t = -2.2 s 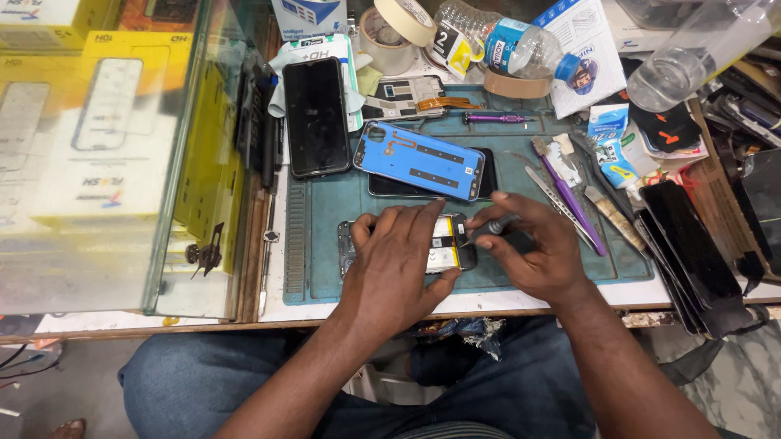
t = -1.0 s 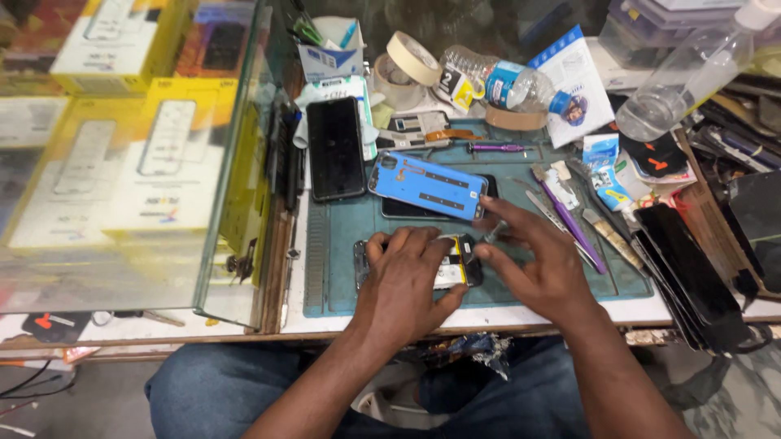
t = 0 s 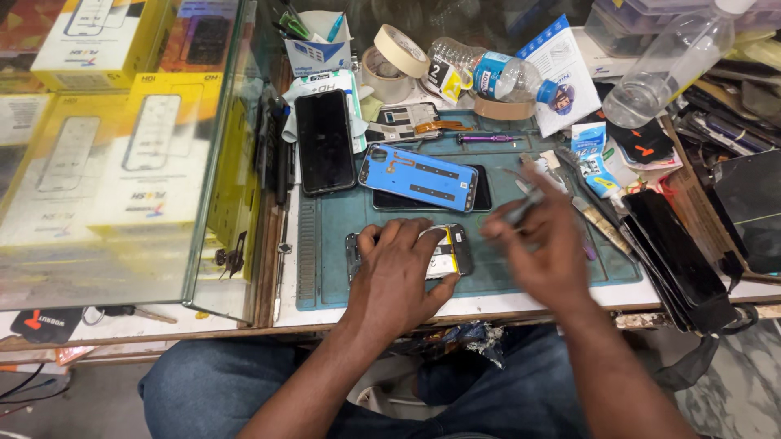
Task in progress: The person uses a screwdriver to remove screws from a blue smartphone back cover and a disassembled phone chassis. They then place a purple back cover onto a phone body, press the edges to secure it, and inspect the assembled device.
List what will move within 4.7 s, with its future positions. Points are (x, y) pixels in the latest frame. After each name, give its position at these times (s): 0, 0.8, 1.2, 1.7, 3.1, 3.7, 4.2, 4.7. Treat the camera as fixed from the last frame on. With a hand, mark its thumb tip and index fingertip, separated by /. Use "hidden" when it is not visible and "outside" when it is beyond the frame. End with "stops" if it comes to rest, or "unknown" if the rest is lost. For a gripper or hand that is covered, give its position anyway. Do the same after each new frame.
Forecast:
purple phone back cover with blue inside: (417, 178) (417, 178) (423, 173) (424, 172) (406, 261) stops
opened phone chassis with exposed battery: (412, 254) (412, 254) (412, 254) (407, 252) (395, 277) (393, 284) (393, 286) (383, 288)
left hand: (451, 279)/(436, 235) (393, 239)/(385, 212) (368, 230)/(356, 207) (361, 293)/(359, 223) (342, 254)/(346, 236) (361, 273)/(346, 267) (378, 299)/(363, 271) (349, 267)/(361, 243)
right hand: (488, 228)/(515, 170) (469, 178)/(470, 133) (448, 190)/(442, 150) (446, 184)/(447, 152) (431, 288)/(433, 252) (427, 290)/(422, 255) (429, 291)/(420, 255) (429, 291)/(415, 251)

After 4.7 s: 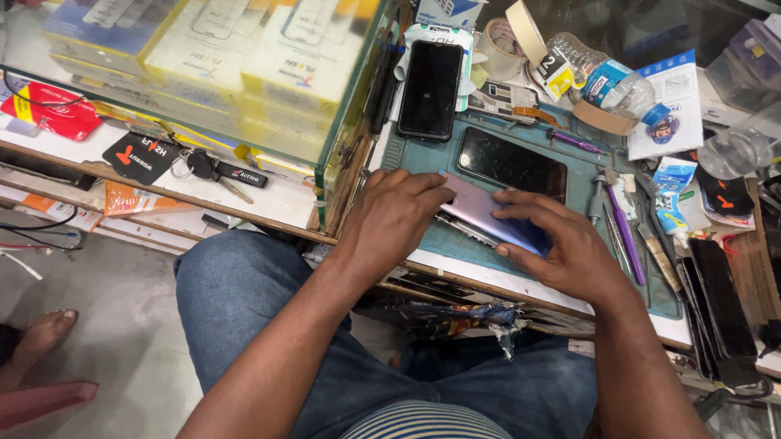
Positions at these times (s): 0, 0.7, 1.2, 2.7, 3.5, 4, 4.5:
purple phone back cover with blue inside: (491, 215) (499, 206) (496, 205) (468, 206) (469, 207) (475, 205) (476, 204)
opened phone chassis with exposed battery: (476, 233) (476, 233) (462, 214) (446, 221) stops
left hand: (430, 206)/(448, 189) (442, 199)/(446, 187) (450, 186)/(453, 178) (435, 202)/(446, 176) stops
right hand: (498, 253)/(498, 212) (460, 239)/(474, 209) (464, 214)/(480, 196) (453, 227)/(458, 221) (457, 234)/(455, 219) (457, 235)/(452, 223) (456, 231)/(459, 217)

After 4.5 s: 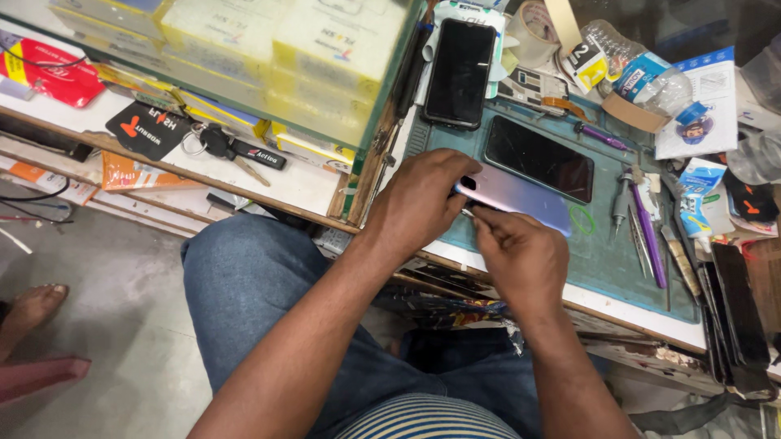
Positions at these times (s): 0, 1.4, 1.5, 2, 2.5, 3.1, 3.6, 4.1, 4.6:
opened phone chassis with exposed battery: (477, 210) (480, 217) (482, 218) (496, 223) (496, 223) (496, 223) (496, 223) (501, 229) (502, 230)
left hand: (461, 194)/(474, 168) (464, 203)/(473, 164) (466, 202)/(475, 163) (465, 201)/(477, 144) (465, 204)/(491, 139) (473, 175)/(524, 141) (467, 177)/(516, 130) (471, 213)/(466, 194) (482, 200)/(471, 185)
right hand: (478, 223)/(481, 208) (486, 245)/(471, 215) (487, 244)/(472, 216) (508, 233)/(523, 171) (512, 237)/(519, 198) (509, 232)/(525, 197) (504, 236)/(521, 197) (517, 232)/(521, 197) (517, 232)/(523, 197)

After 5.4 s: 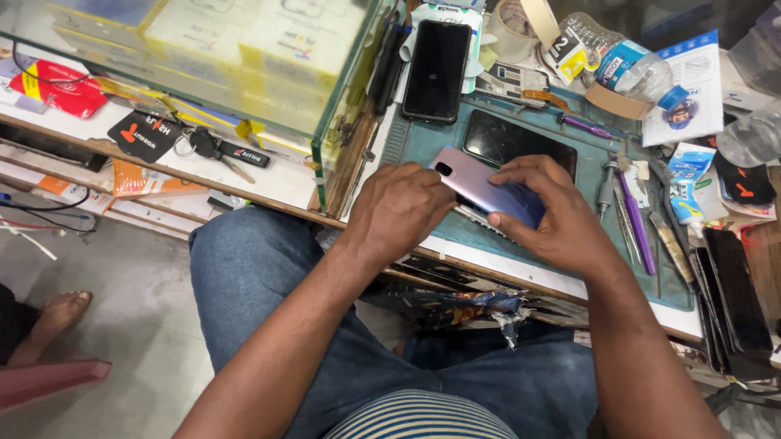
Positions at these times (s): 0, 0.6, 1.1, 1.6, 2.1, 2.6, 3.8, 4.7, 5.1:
opened phone chassis with exposed battery: (477, 215) (478, 213) (478, 211) (476, 211) (478, 212) (480, 207) (479, 209) (484, 209) (463, 204)
left hand: (451, 205)/(450, 198) (433, 202)/(440, 199) (438, 205)/(449, 196) (433, 200)/(433, 197) (436, 209)/(433, 207) (434, 209)/(447, 196) (428, 195)/(420, 196) (439, 194)/(435, 195) (434, 210)/(442, 201)
right hand: (491, 220)/(496, 182) (491, 219)/(496, 183) (492, 218)/(499, 179) (491, 219)/(504, 179) (492, 222)/(505, 183) (492, 218)/(505, 181) (490, 220)/(503, 184) (480, 222)/(490, 199) (472, 220)/(464, 204)

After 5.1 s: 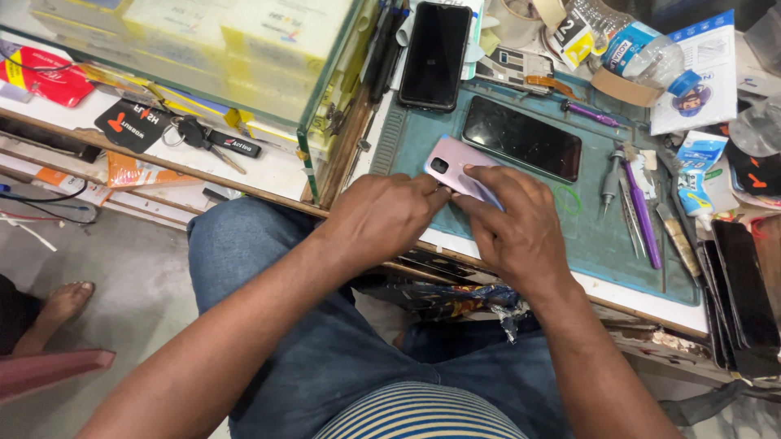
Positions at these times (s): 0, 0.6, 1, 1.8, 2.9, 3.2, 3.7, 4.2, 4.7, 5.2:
opened phone chassis with exposed battery: (459, 199) (447, 195) (443, 194) (443, 193) (450, 198) (451, 199) (455, 200) (458, 202) (441, 195) (466, 200)
left hand: (429, 205)/(438, 195) (426, 214)/(438, 197) (429, 217)/(437, 194) (427, 221)/(429, 197) (421, 220)/(433, 200) (424, 213)/(432, 204) (431, 221)/(434, 209) (419, 219)/(428, 201) (421, 222)/(429, 202) (450, 294)/(451, 284)
right hand: (469, 214)/(460, 199) (458, 219)/(452, 193) (457, 220)/(451, 194) (455, 216)/(451, 189) (457, 212)/(449, 193) (457, 216)/(453, 193) (458, 216)/(455, 194) (469, 210)/(469, 187) (455, 217)/(449, 199) (493, 224)/(509, 178)

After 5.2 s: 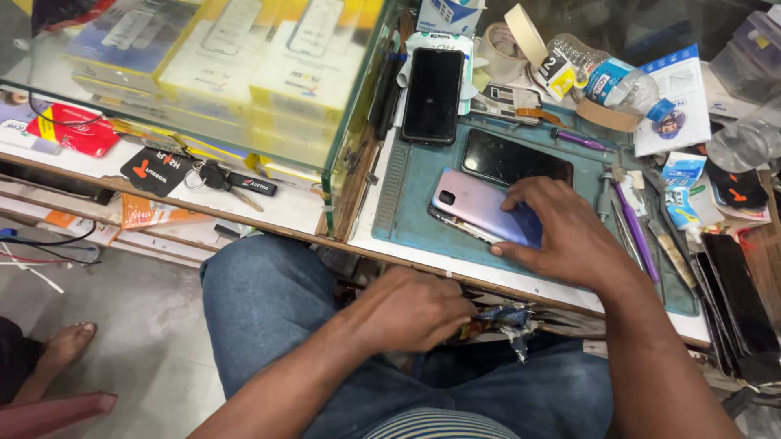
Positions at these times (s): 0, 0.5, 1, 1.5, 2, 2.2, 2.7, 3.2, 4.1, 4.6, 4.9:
purple phone back cover with blue inside: (488, 210) (485, 213) (495, 213) (493, 215) (489, 217) (497, 218) (528, 205) (521, 198) (519, 195) (521, 202) (517, 195)
opened phone chassis with exposed battery: (473, 229) (473, 229) (479, 230) (483, 235) (477, 237) (485, 233) (518, 207) (510, 200) stops
left hand: (463, 322)/(463, 312) (451, 330)/(457, 321) (446, 329)/(444, 325) (446, 330)/(447, 323) (478, 323)/(484, 313) (504, 315)/(496, 310) (518, 228)/(495, 197) (519, 215)/(504, 178) (516, 209)/(497, 175) (521, 217)/(505, 179) (522, 217)/(499, 167)
right hand: (499, 252)/(511, 208) (496, 255)/(506, 209) (502, 253)/(504, 203) (505, 259)/(504, 198) (508, 259)/(506, 204) (512, 260)/(512, 214) (546, 236)/(550, 212) (538, 242)/(525, 189) (539, 237)/(523, 188) (537, 247)/(516, 197) (534, 244)/(513, 197)

